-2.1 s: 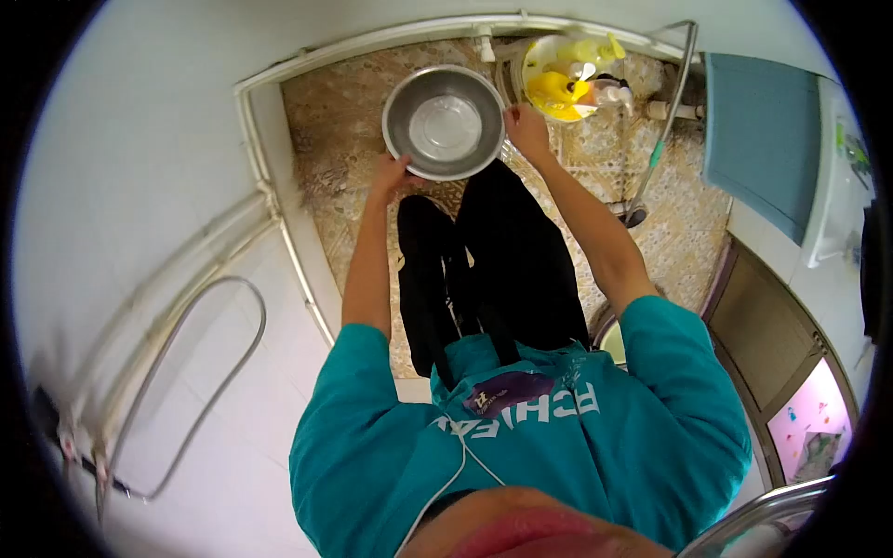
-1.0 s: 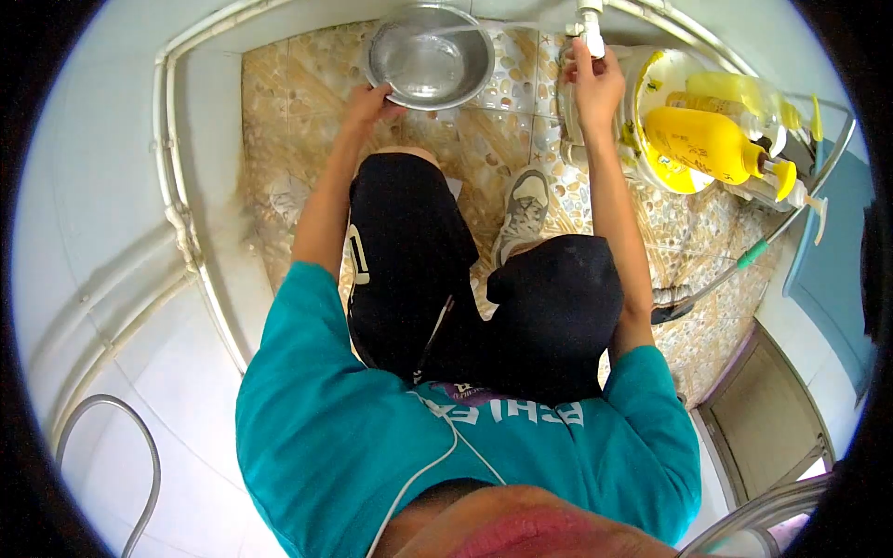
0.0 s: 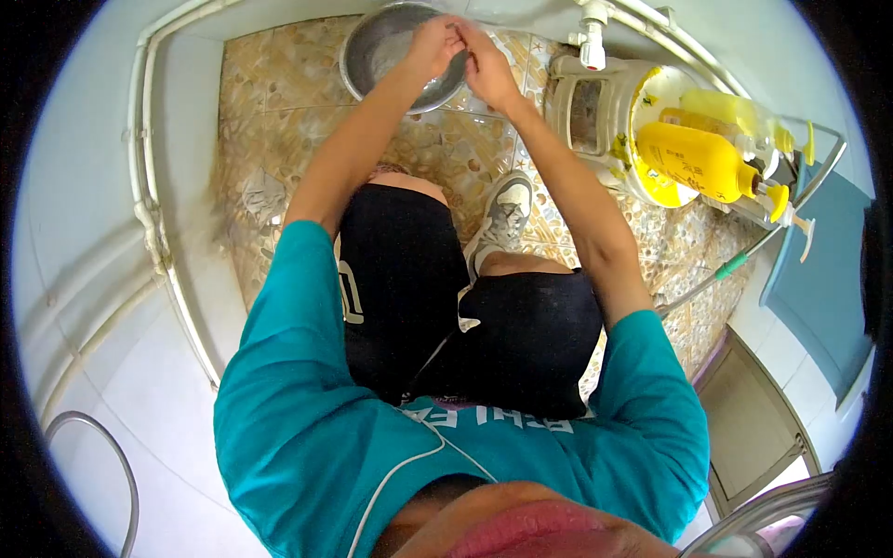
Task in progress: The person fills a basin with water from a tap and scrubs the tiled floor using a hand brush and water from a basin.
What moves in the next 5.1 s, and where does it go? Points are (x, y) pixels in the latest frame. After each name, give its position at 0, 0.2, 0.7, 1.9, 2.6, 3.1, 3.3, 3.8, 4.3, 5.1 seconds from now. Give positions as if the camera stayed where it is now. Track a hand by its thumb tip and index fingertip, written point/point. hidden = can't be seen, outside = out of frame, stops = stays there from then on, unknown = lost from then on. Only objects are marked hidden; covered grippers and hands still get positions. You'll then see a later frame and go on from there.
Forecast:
left hand: (446, 15)/(462, 18) (446, 20)/(462, 20) (419, 34)/(433, 33) (412, 101)/(406, 104) (426, 115)/(413, 108) stops
right hand: (471, 52)/(461, 28) (497, 38)/(487, 27) (476, 41)/(469, 34) (439, 105)/(438, 99) (437, 92)/(438, 80) (402, 111)/(393, 100) (438, 184)/(310, 196) outside (660, 537)/outside (435, 118)/(429, 92)

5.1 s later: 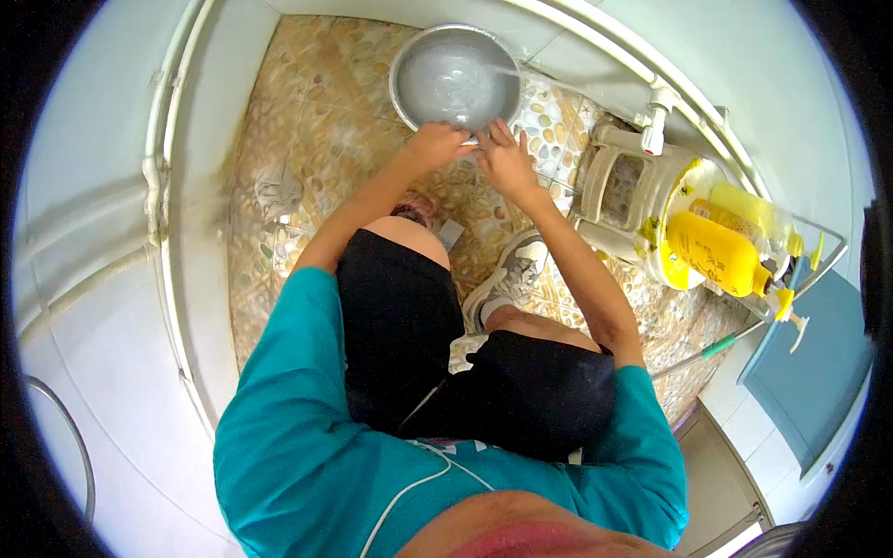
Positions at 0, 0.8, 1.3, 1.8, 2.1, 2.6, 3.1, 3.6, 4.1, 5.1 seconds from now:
left hand: (470, 151)/(458, 142) (470, 148)/(458, 140) (471, 147)/(460, 137) (500, 135)/(480, 134) (541, 125)/(529, 121) (642, 124)/(635, 143) (649, 131)/(644, 153) (649, 130)/(647, 156) (649, 133)/(641, 150) (427, 123)/(427, 121)
right hand: (481, 159)/(481, 130) (486, 159)/(479, 131) (484, 161)/(479, 132) (569, 141)/(551, 142) (622, 151)/(600, 141) (668, 144)/(632, 137) (653, 136)/(632, 144) (650, 134)/(632, 147) (647, 134)/(637, 145) (487, 123)/(493, 121)

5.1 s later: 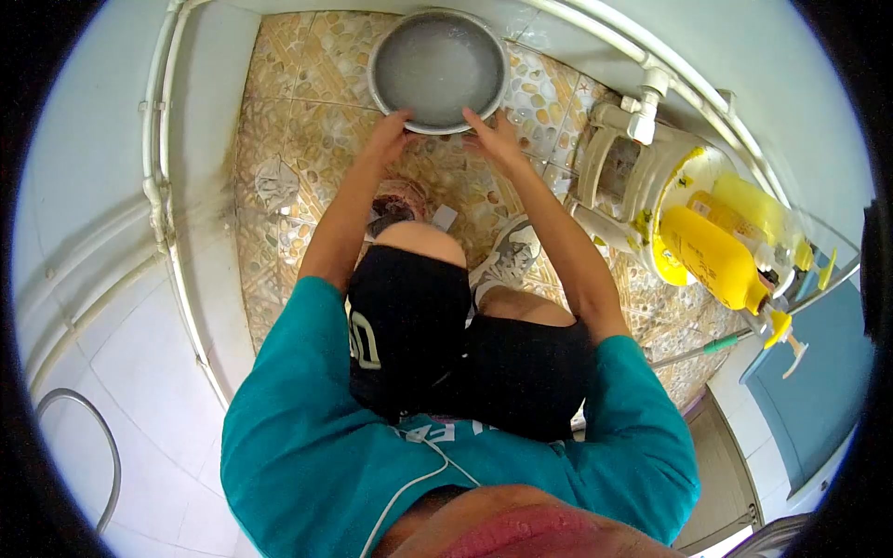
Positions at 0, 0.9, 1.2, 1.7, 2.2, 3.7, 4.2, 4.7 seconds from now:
stainless steel basin: (438, 71) (339, 473) outside outside outside outside (408, 555) (401, 554)
left hand: (412, 111)/(415, 108) (357, 523)/(345, 472) outside outside outside outside outside/(435, 552) outside/(427, 557)
right hand: (472, 108)/(482, 104) (513, 502)/(519, 448) outside outside outside outside outside/(392, 555) outside/(381, 547)

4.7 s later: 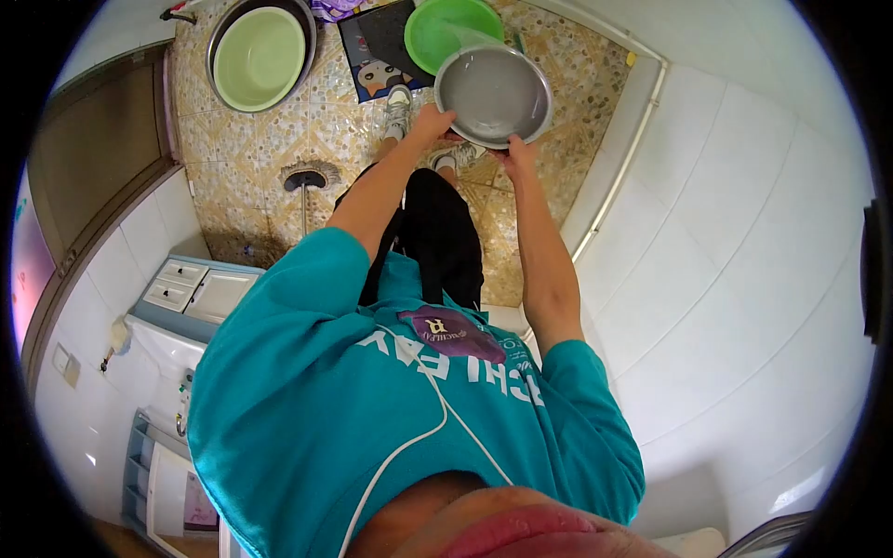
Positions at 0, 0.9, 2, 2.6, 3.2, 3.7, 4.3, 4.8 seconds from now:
stainless steel basin: (493, 96) (494, 95) (500, 81) (450, 95) (245, 267) (213, 335) (216, 376) (217, 384)
left hand: (455, 114)/(455, 114) (457, 108)/(433, 95) (454, 107)/(462, 117) (409, 128)/(408, 120) (265, 299)/(260, 289) (243, 364)/(240, 359) (244, 391)/(247, 388) (237, 391)/(243, 387)
right hand: (507, 134)/(513, 127) (518, 123)/(513, 128) (512, 103)/(540, 86) (502, 124)/(501, 115) (259, 221)/(265, 220) (195, 290)/(198, 290) (186, 346)/(188, 343) (194, 371)/(193, 366)

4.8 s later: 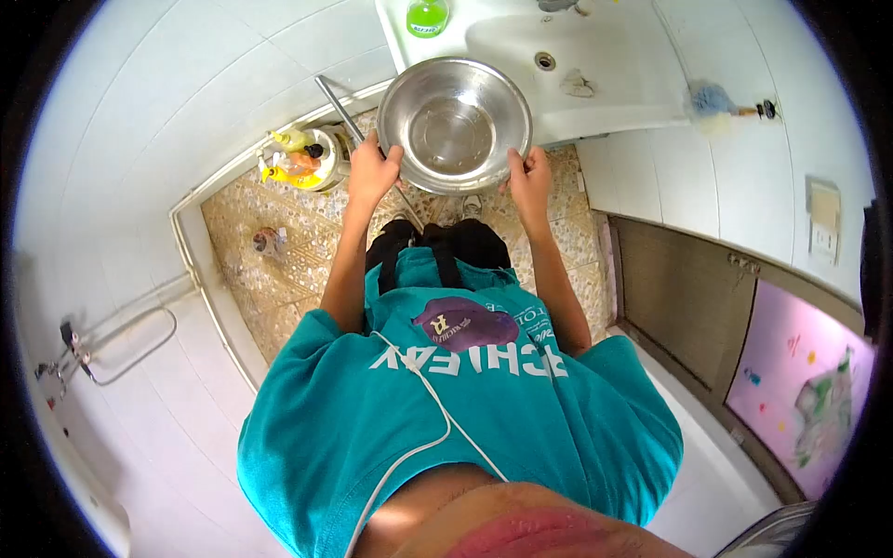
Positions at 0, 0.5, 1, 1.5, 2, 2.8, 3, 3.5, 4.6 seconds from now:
stainless steel basin: (453, 126) (471, 93) (470, 92) (470, 92) hidden hidden hidden hidden hidden
left hand: (397, 147)/(390, 140) (427, 116)/(410, 120) (374, 222)/(371, 219) (322, 386)/(321, 380) (322, 424)/(323, 419) (327, 434)/(331, 431) (328, 438)/(331, 436) (343, 416)/(347, 416) (361, 397)/(369, 400)
right hand: (511, 151)/(514, 156) (526, 116)/(526, 120) (432, 210)/(443, 214) (331, 380)/(337, 373) (312, 418)/(313, 411) (306, 414)/(303, 407) (302, 417)/(299, 412) (338, 415)/(339, 414) (344, 388)/(344, 391)

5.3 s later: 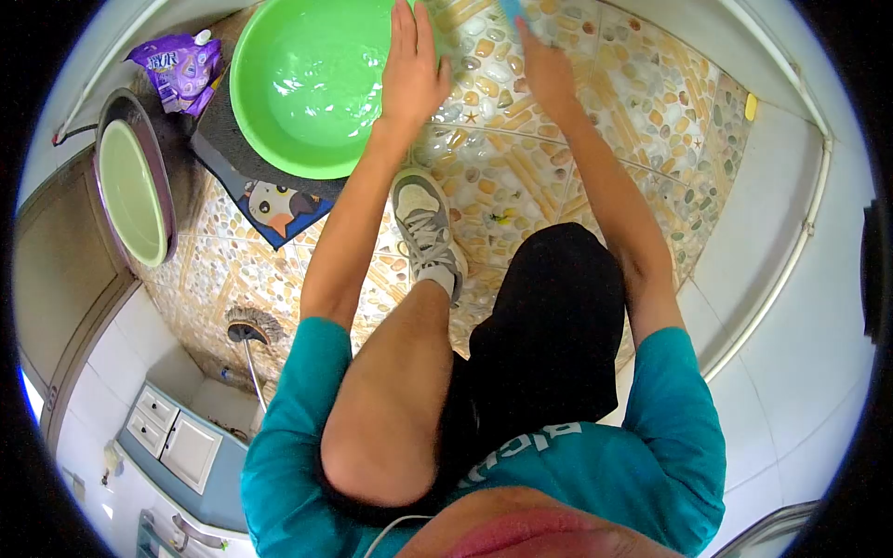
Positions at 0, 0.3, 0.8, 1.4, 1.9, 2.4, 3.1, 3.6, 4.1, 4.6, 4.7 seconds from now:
blue hand scrub brush: (516, 17) (482, 2) (553, 7) (479, 46) (494, 79) (485, 71) (482, 63) (573, 43) (539, 135) (575, 100) (583, 77)
left hand: (447, 60)/(427, 8) (439, 89)/(425, 58) (483, 95)/(483, 65) (471, 89)/(469, 60) (437, 99)/(443, 79) (361, 72)/(373, 66) (467, 107)/(468, 61) (474, 118)/(492, 80) (479, 133)/(501, 101) stops
right hand: (517, 63)/(508, 27) (496, 38)/(478, 3) (548, 48)/(550, 15) (508, 81)/(487, 44) (507, 111)/(496, 78) (494, 98)/(488, 68) (503, 100)/(491, 64) (576, 92)/(576, 50) (560, 162)/(555, 129) (572, 152)/(571, 106) (574, 126)/(581, 80)

